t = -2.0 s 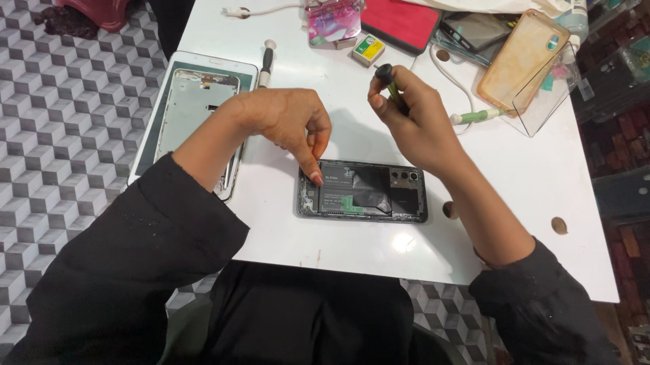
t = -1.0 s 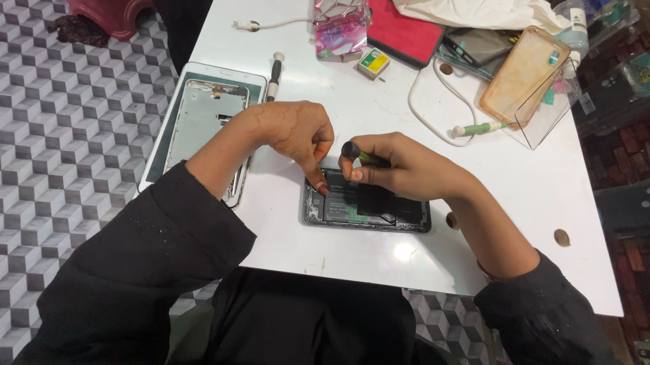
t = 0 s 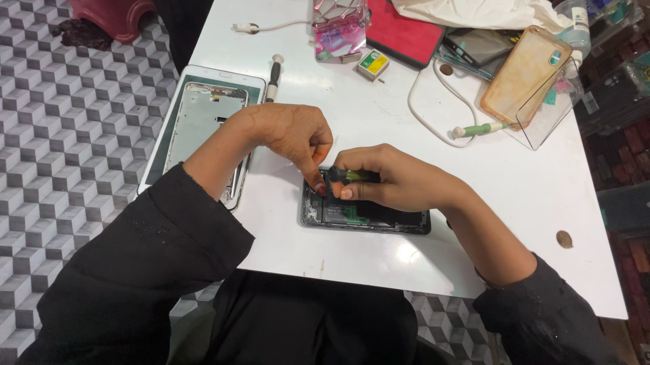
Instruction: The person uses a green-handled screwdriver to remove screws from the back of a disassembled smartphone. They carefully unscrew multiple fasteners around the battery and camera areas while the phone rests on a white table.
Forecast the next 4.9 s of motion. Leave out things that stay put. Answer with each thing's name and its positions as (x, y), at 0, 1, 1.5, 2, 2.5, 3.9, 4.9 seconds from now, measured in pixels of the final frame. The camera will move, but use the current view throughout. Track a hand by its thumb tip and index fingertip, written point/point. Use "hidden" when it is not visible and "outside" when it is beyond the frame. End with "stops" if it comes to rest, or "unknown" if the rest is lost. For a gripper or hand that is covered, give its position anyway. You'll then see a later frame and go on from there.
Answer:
green and black screwdriver: (354, 176) (334, 201) (335, 202) (344, 154) (341, 167) (337, 217) (333, 203)
right hand: (339, 198)/(340, 194) (325, 224)/(317, 214) (321, 227)/(315, 214) (343, 173)/(325, 139) (348, 168)/(352, 140) (348, 224)/(352, 217) (340, 204)/(347, 188)

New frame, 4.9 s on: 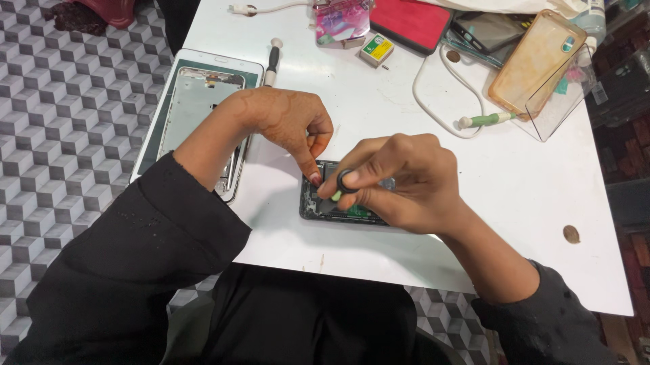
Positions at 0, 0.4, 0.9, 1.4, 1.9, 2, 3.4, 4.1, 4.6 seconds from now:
green and black screwdriver: (337, 195) (335, 189) (337, 185) (337, 190) (338, 186) (337, 187) (327, 187) (320, 179) (341, 153)
left hand: (310, 187)/(303, 161) (309, 186)/(303, 161) (310, 186)/(305, 161) (308, 186)/(303, 162) (308, 186)/(310, 164) (307, 186)/(317, 162) (306, 190)/(324, 167) (302, 211)/(334, 183) (302, 213)/(349, 182)
right hand: (345, 196)/(353, 179) (344, 191)/(356, 173) (345, 186)/(357, 166) (339, 195)/(359, 172) (338, 190)/(361, 166) (338, 198)/(367, 168) (325, 204)/(345, 158) (324, 210)/(333, 155) (315, 180)/(354, 116)

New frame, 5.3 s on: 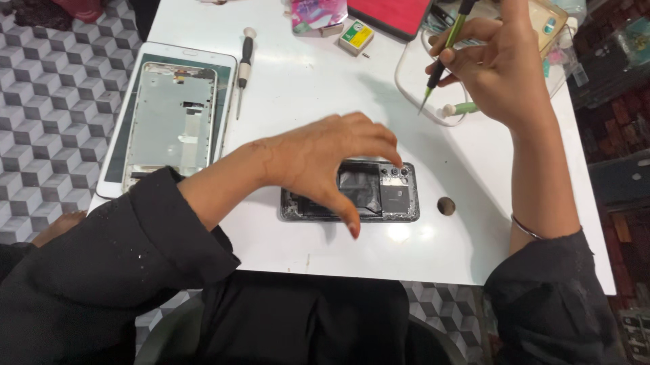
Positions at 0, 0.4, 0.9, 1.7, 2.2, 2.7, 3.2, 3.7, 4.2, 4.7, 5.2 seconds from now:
green and black screwdriver: (450, 43) (417, 54) (394, 57) (424, 105) (418, 108) (417, 129) (414, 126) (418, 117) (416, 118) (408, 129) (411, 128)
left hand: (353, 240)/(396, 165) (350, 243)/(375, 192) (355, 141)/(360, 136) (356, 188)/(350, 160) (354, 191)/(352, 162) (354, 189)/(362, 166) (354, 189)/(365, 165) (359, 181)/(380, 172) (360, 203)/(378, 174) (354, 211)/(371, 179) (355, 212)/(367, 182)
right hand: (446, 51)/outside (409, 62)/(452, 21) (382, 92)/(411, 26) (397, 140)/(455, 64) (393, 147)/(442, 65) (404, 142)/(449, 106) (404, 136)/(446, 97) (416, 128)/(455, 82) (403, 139)/(444, 87) (395, 149)/(429, 98) (394, 150)/(430, 98)

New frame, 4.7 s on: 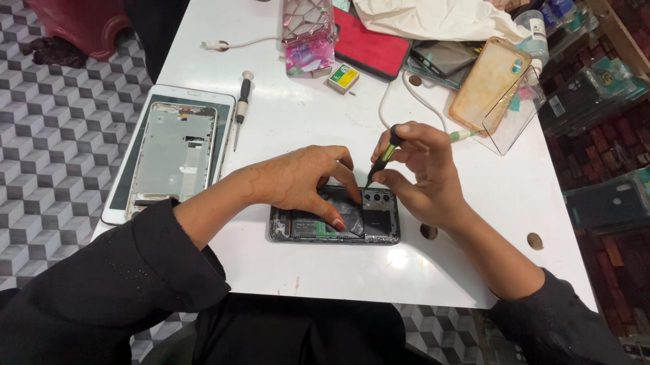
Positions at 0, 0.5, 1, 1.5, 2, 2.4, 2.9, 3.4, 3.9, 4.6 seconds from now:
right hand: (375, 175)/(398, 131) (374, 176)/(400, 131) (376, 176)/(401, 130) (388, 169)/(403, 128) (387, 167)/(411, 123) (379, 177)/(401, 138) (380, 174)/(401, 138) (381, 175)/(406, 136) (379, 182)/(409, 139) (374, 175)/(409, 130)

